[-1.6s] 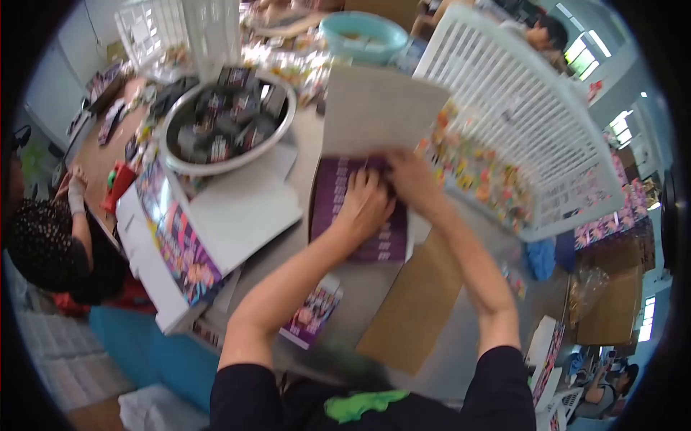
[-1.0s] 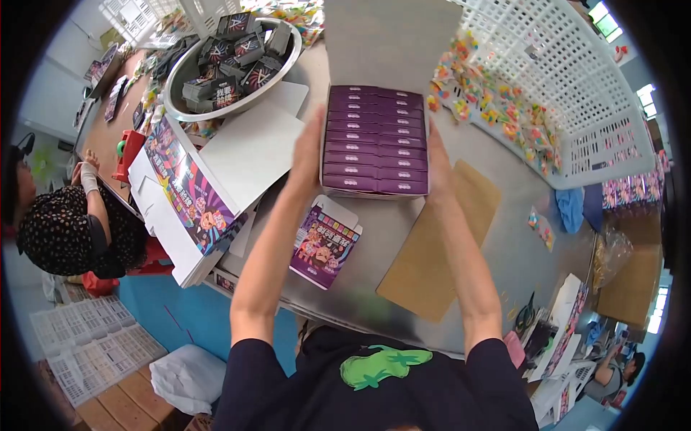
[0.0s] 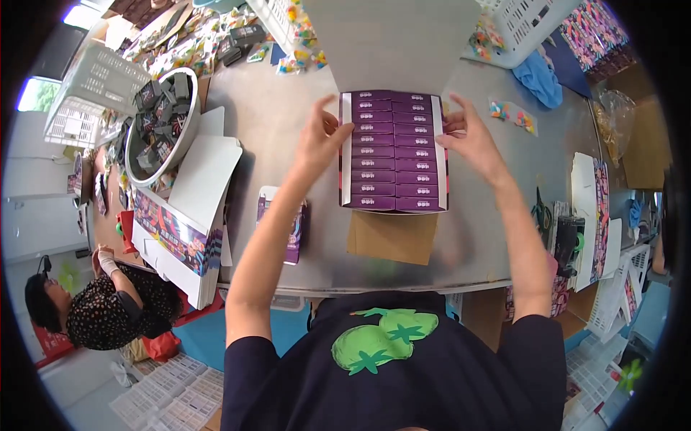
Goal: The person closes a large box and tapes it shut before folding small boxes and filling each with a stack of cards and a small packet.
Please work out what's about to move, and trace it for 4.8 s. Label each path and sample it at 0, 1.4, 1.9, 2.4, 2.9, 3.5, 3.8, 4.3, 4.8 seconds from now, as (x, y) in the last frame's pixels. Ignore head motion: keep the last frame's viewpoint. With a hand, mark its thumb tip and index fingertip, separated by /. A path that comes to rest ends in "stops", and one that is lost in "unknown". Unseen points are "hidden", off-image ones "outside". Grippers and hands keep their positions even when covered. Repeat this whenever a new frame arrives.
large purple printed box filled with small boxes: (393, 151) (390, 162) (389, 161) (394, 168) (393, 173) (392, 168) (390, 167) (390, 158) (390, 155)
left hand: (349, 127)/(341, 104) (388, 210)/(382, 176) (369, 207)/(380, 187) (374, 197)/(372, 197) (366, 207)/(378, 191) (358, 206)/(375, 193) (352, 207)/(374, 194) (360, 218)/(375, 195) (368, 218)/(375, 183)
right hand: (437, 134)/(439, 105) (420, 215)/(417, 185) (427, 209)/(418, 190) (408, 237)/(403, 220) (374, 230)/(367, 213) (430, 231)/(423, 216) (444, 233)/(443, 214) (433, 216)/(417, 205) (432, 217)/(416, 208)

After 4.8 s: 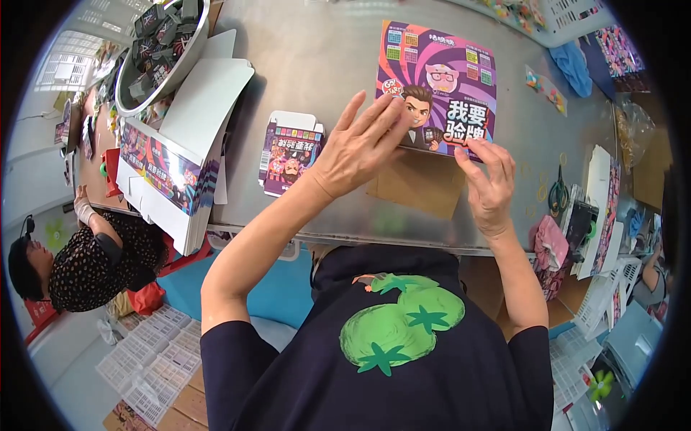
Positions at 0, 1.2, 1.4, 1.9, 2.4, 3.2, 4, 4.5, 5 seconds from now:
large purple printed box filled with small boxes: (436, 89) (458, 100) (459, 102) (461, 107) (458, 108) (461, 110) (454, 105) stops
strip of clear tape: hidden hidden hidden (580, 250) (581, 259) (514, 207) (458, 155) stops
left hand: (400, 157)/(419, 115) (422, 142)/(443, 106) unknown
right hand: (470, 165)/(459, 151) (578, 273)/(579, 269) (584, 255)/(582, 254) (583, 251)/(578, 252) (583, 265)/(579, 263) (520, 215)/(514, 212) (461, 166)/(453, 164) (469, 171)/(461, 167) (466, 172)/(457, 173)

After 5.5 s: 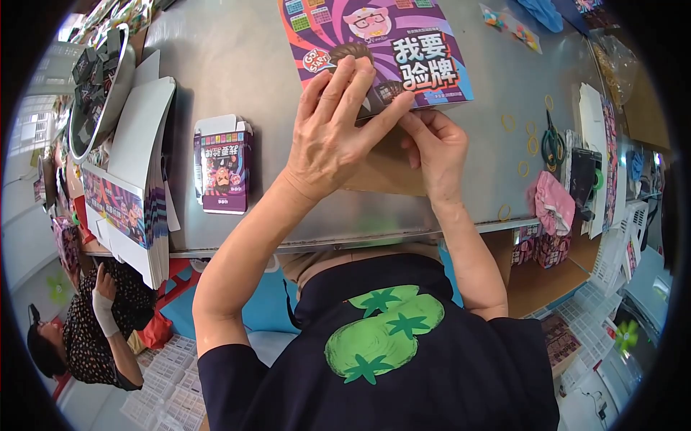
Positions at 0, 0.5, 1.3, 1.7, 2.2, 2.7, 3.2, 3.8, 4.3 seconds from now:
large purple printed box filled with small boxes: (376, 50) (379, 54) (629, 286) (561, 280) (560, 251) (553, 255) stops
left hand: (374, 119)/(406, 97) (331, 83)/(316, 44) (555, 292)/(581, 277) (494, 250)/(503, 248) (492, 246)/(503, 243) (492, 243)/(501, 237) (490, 244)/(490, 237) (568, 213)/(585, 196) unknown
right hand: (406, 110)/(401, 118) (462, 114)/(459, 112) (570, 330)/(571, 314) (544, 300)/(539, 292) (529, 257)/(545, 264) (543, 250)/(547, 250) (605, 184)/(610, 190) unknown

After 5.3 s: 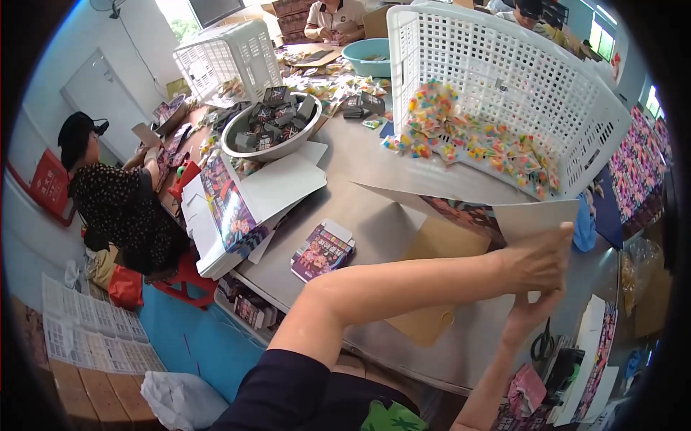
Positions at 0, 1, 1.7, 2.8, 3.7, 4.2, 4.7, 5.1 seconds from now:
empty large purple printed box: (475, 221) (439, 252) (417, 232) (481, 222) (449, 241) (448, 230) (445, 235) (442, 242)
left hand: (537, 274)/(532, 267) (450, 247)/(473, 242) (503, 121)/(504, 104) (394, 198)/(392, 189) (407, 166)/(403, 173) (442, 293)/(456, 246) (451, 295)/(458, 245) (410, 165)/(387, 132)
right hand: (525, 278)/(555, 267) (482, 298)/(487, 288) (472, 286)/(477, 279) (503, 255)/(504, 248) (459, 283)/(464, 248) (479, 280)/(478, 264) (480, 237)/(516, 204) (475, 242)/(513, 202)

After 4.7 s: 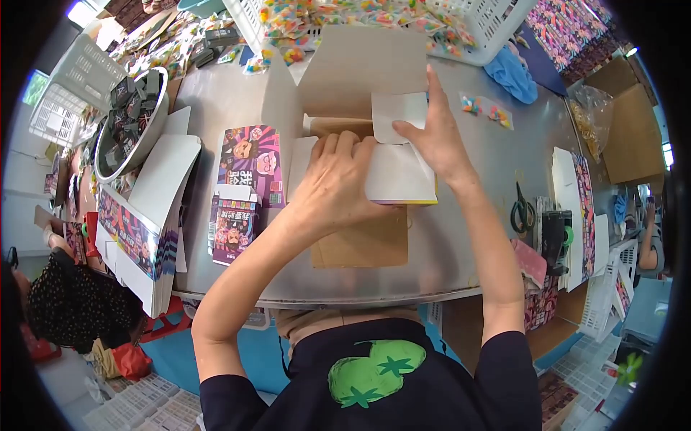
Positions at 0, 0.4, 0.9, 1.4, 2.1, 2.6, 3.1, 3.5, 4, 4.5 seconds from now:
empty large purple printed box: (356, 135) (357, 143) (355, 147) (358, 151) (388, 112) (272, 106) (219, 106) stops
left hand: (392, 209)/(373, 145) (248, 79)/(214, 57) (328, 122)/(290, 83) (343, 134)/(300, 94) (246, 157)/(189, 111) (203, 127)/(203, 131) (256, 236)/(212, 196) (257, 238)/(215, 201) (202, 343)/(201, 338) (236, 273)/(240, 271)
right hand: (398, 122)/(430, 69) (395, 130)/(426, 67) (390, 115)/(413, 73) (378, 123)/(393, 84) (466, 185)/(446, 128) (381, 214)/(387, 190) (444, 247)/(445, 237) (427, 248)/(425, 238) (233, 326)/(223, 322) (205, 300)/(181, 292)

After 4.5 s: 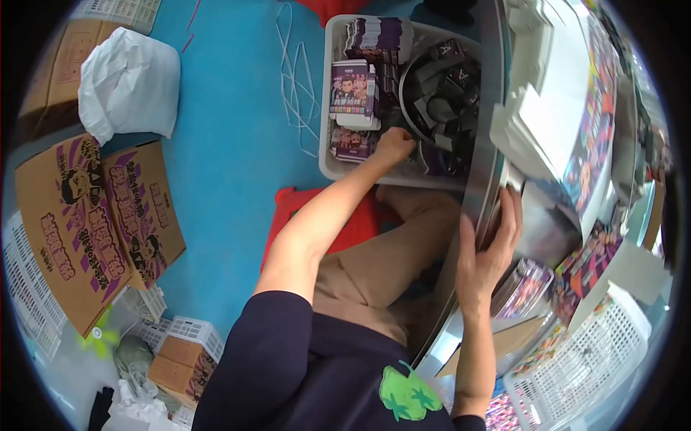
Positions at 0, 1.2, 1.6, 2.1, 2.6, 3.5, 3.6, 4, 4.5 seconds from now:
bunch of rubber-banded black card stacks: hidden hidden hidden (452, 72) (398, 62) (513, 392) (510, 387) (482, 397) (457, 420)
left hand: (412, 142)/(409, 141) (471, 75)/(446, 77) (474, 79)/(454, 82) (481, 103)/(451, 71) (402, 124)/(389, 102) (452, 358)/(457, 348) (437, 227)/(430, 238) (419, 234)/(424, 232) (398, 244)/(395, 254)
right hand: (470, 220)/(505, 190) (472, 260)/(518, 230) (461, 242)/(496, 194) (462, 245)/(506, 203) (459, 230)/(504, 193) (518, 403)/(525, 362) (513, 400)/(518, 362) (490, 407)/(490, 386) (467, 423)/(461, 420)

